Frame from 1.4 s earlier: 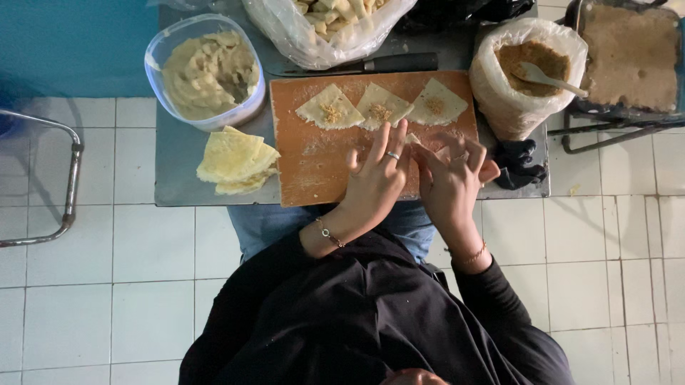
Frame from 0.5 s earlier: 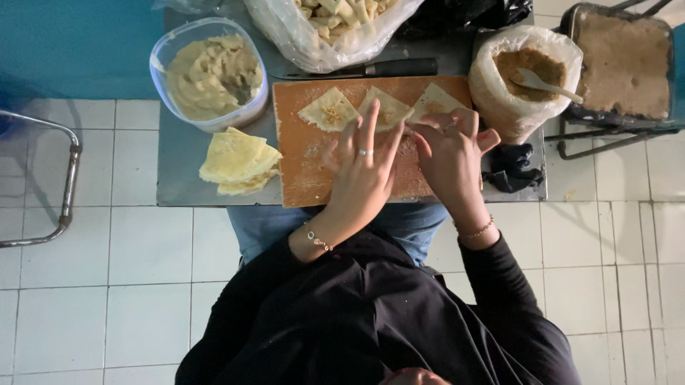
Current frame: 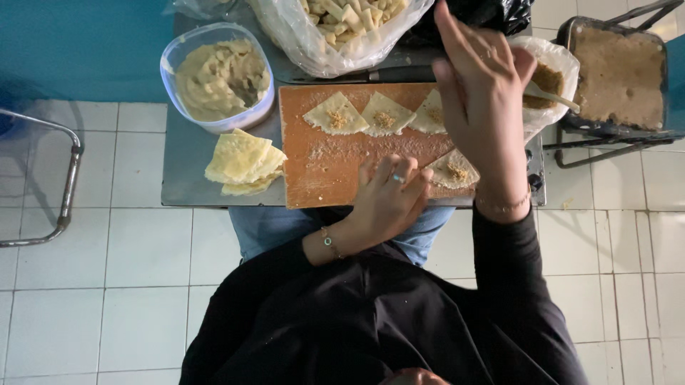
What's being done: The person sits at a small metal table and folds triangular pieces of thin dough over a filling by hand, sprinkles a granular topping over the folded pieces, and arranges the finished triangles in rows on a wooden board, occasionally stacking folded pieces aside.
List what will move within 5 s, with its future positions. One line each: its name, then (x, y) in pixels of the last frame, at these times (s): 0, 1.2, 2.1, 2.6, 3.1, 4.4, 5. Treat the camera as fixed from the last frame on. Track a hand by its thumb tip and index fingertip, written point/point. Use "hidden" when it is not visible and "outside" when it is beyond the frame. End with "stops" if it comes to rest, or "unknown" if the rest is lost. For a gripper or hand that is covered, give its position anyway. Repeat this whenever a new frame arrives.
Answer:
left hand: (425, 189)/(427, 170) (448, 174)/(464, 151) (420, 178)/(424, 165) (455, 179)/(457, 168) (452, 182)/(457, 166) (436, 180)/(452, 159) (443, 173)/(439, 171)
right hand: (441, 66)/(444, 21) (468, 178)/(473, 179) (467, 179)/(472, 178) (469, 180)/(477, 169) (465, 182)/(478, 159) (457, 178)/(462, 171) (455, 176)/(461, 171)

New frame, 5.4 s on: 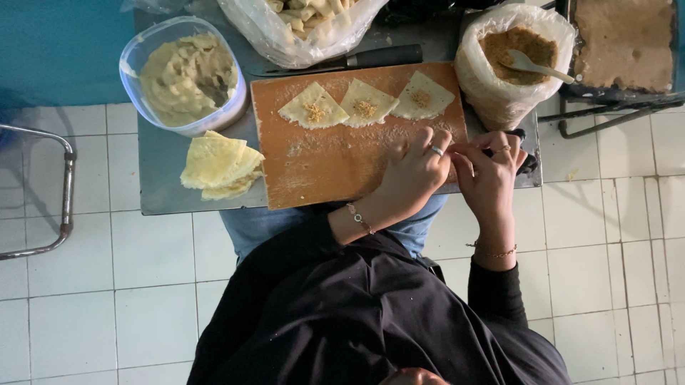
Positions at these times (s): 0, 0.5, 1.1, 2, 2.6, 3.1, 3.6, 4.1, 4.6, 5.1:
filled dough wrapper: (449, 147) (447, 141) (448, 140) (359, 156) hidden hidden hidden hidden hidden hidden
filled dough wrapper: (312, 108) (312, 108) (312, 108) (312, 108) (325, 102) (329, 103) (328, 103) (332, 125) (335, 155) (331, 150)
left hand: (438, 162)/(434, 162) (432, 159)/(431, 148) (434, 156)/(440, 133) (294, 133)/(288, 115) (293, 108)/(295, 108) (305, 106)/(303, 98) (311, 102)/(314, 79) (312, 125)/(316, 108) (334, 159)/(329, 141) (332, 166)/(336, 146)
right hand: (454, 158)/(455, 149) (449, 154)/(452, 146) (453, 159)/(447, 131) (375, 160)/(383, 145) (347, 118)/(352, 105) (350, 114)/(350, 93) (349, 108)/(352, 86) (356, 125)/(360, 94) (349, 161)/(358, 128) (343, 173)/(350, 132)

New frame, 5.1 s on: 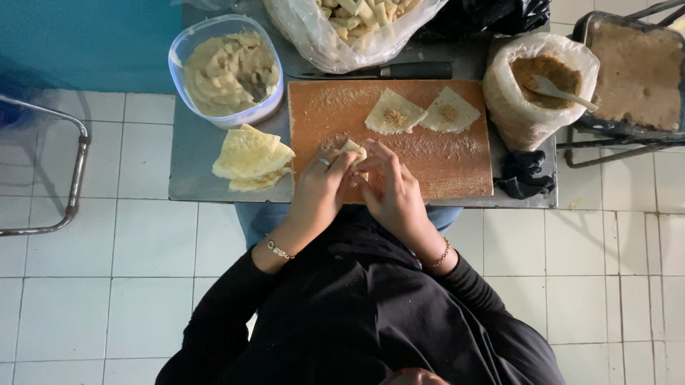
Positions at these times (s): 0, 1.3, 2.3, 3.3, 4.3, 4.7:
filled dough wrapper: (352, 155) (351, 150) (353, 150) (351, 148) (352, 139) hidden
left hand: (350, 171)/(356, 152) (356, 169)/(347, 157) (344, 168)/(347, 154) (338, 168)/(339, 147) (319, 141)/(317, 117) (364, 115)/(352, 114)
right hand: (360, 179)/(372, 140) (356, 166)/(362, 157) (364, 167)/(360, 162) (363, 164)/(353, 143) (370, 142)/(364, 136) (431, 94)/(432, 57)

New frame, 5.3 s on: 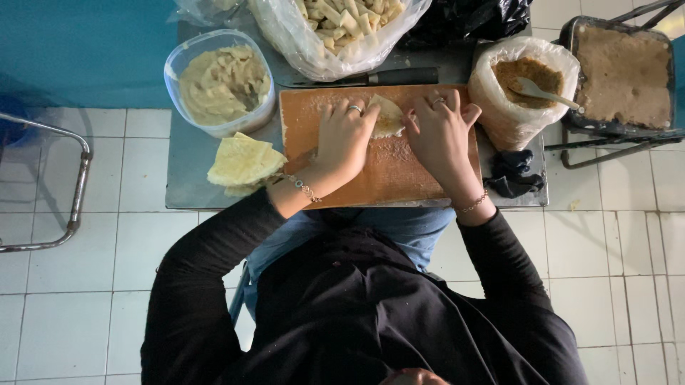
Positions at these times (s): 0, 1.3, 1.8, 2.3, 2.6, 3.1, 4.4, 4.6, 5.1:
filled dough wrapper: (387, 118) (383, 163) (381, 164) (380, 158) (382, 157) (381, 157) (381, 155) (381, 153) (381, 149)
left hand: (360, 128)/(374, 106) (378, 181)/(383, 168) (374, 185)/(378, 176) (382, 176)/(378, 162) (370, 174)/(375, 157) (364, 175)/(370, 165) (369, 177)/(369, 161) (367, 175)/(370, 160) (368, 171)/(368, 150)
right hand: (406, 121)/(411, 111) (387, 184)/(398, 163) (386, 196)/(391, 167) (388, 177)/(390, 167) (392, 175)/(387, 170) (387, 179)/(387, 171) (386, 173)/(385, 162) (390, 169)/(384, 157) (395, 164)/(383, 144)

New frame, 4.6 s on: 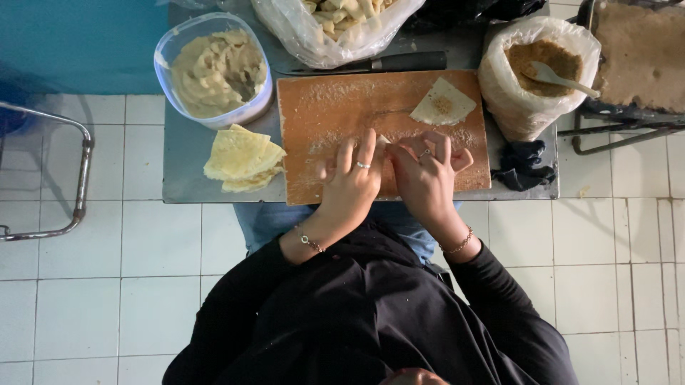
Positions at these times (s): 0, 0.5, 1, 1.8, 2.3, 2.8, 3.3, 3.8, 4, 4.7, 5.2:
filled dough wrapper: (384, 143) (385, 140) (377, 125) hidden hidden hidden hidden hidden hidden hidden hidden
filled dough wrapper: (443, 104) (443, 104) (443, 104) (443, 104) (444, 101) (449, 102) (421, 169) (415, 177) (413, 174) (411, 172) (409, 169)
left hand: (370, 165)/(374, 150) (371, 161)/(371, 139) (361, 147)/(366, 107) (398, 124)/(388, 118) (408, 110)/(412, 106) (419, 104)/(435, 86) (396, 158)/(410, 144) (406, 183)/(413, 163) (411, 189)/(423, 167) (400, 197)/(423, 177) (401, 185)/(413, 164)
right hand: (394, 159)/(388, 147) (399, 154)/(387, 133) (387, 135)/(382, 117) (423, 81)/(429, 35) (463, 105)/(472, 99) (463, 104)/(475, 88) (436, 171)/(458, 140) (424, 185)/(452, 162) (424, 184)/(454, 162) (422, 189)/(427, 163) (423, 185)/(424, 163)

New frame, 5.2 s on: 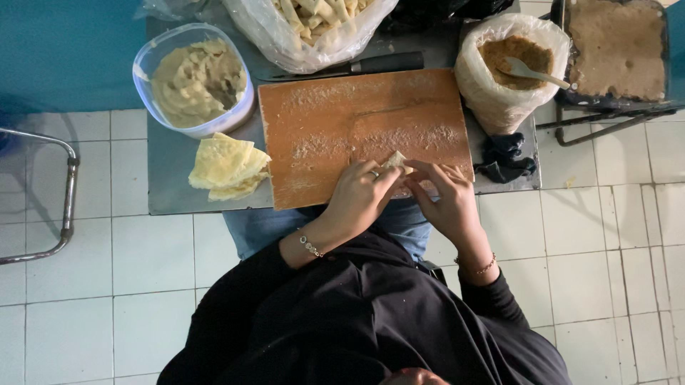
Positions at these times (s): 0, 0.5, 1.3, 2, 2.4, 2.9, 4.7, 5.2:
filled dough wrapper: (396, 168) (398, 166) (396, 166) (396, 163) (397, 162) (395, 160) (336, 3) hidden
left hand: (389, 185)/(400, 163) (386, 183)/(385, 176) (389, 185)/(386, 177) (388, 178)/(389, 167) (393, 179)/(393, 163) (381, 172)/(390, 159) (229, 165)/(211, 157) (235, 161)/(210, 147)
right hand: (410, 183)/(410, 161) (409, 182)/(407, 176) (402, 181)/(404, 176) (400, 177)/(402, 170) (400, 179)/(403, 167) (402, 172)/(403, 161) (342, 4)/(352, 3) unknown

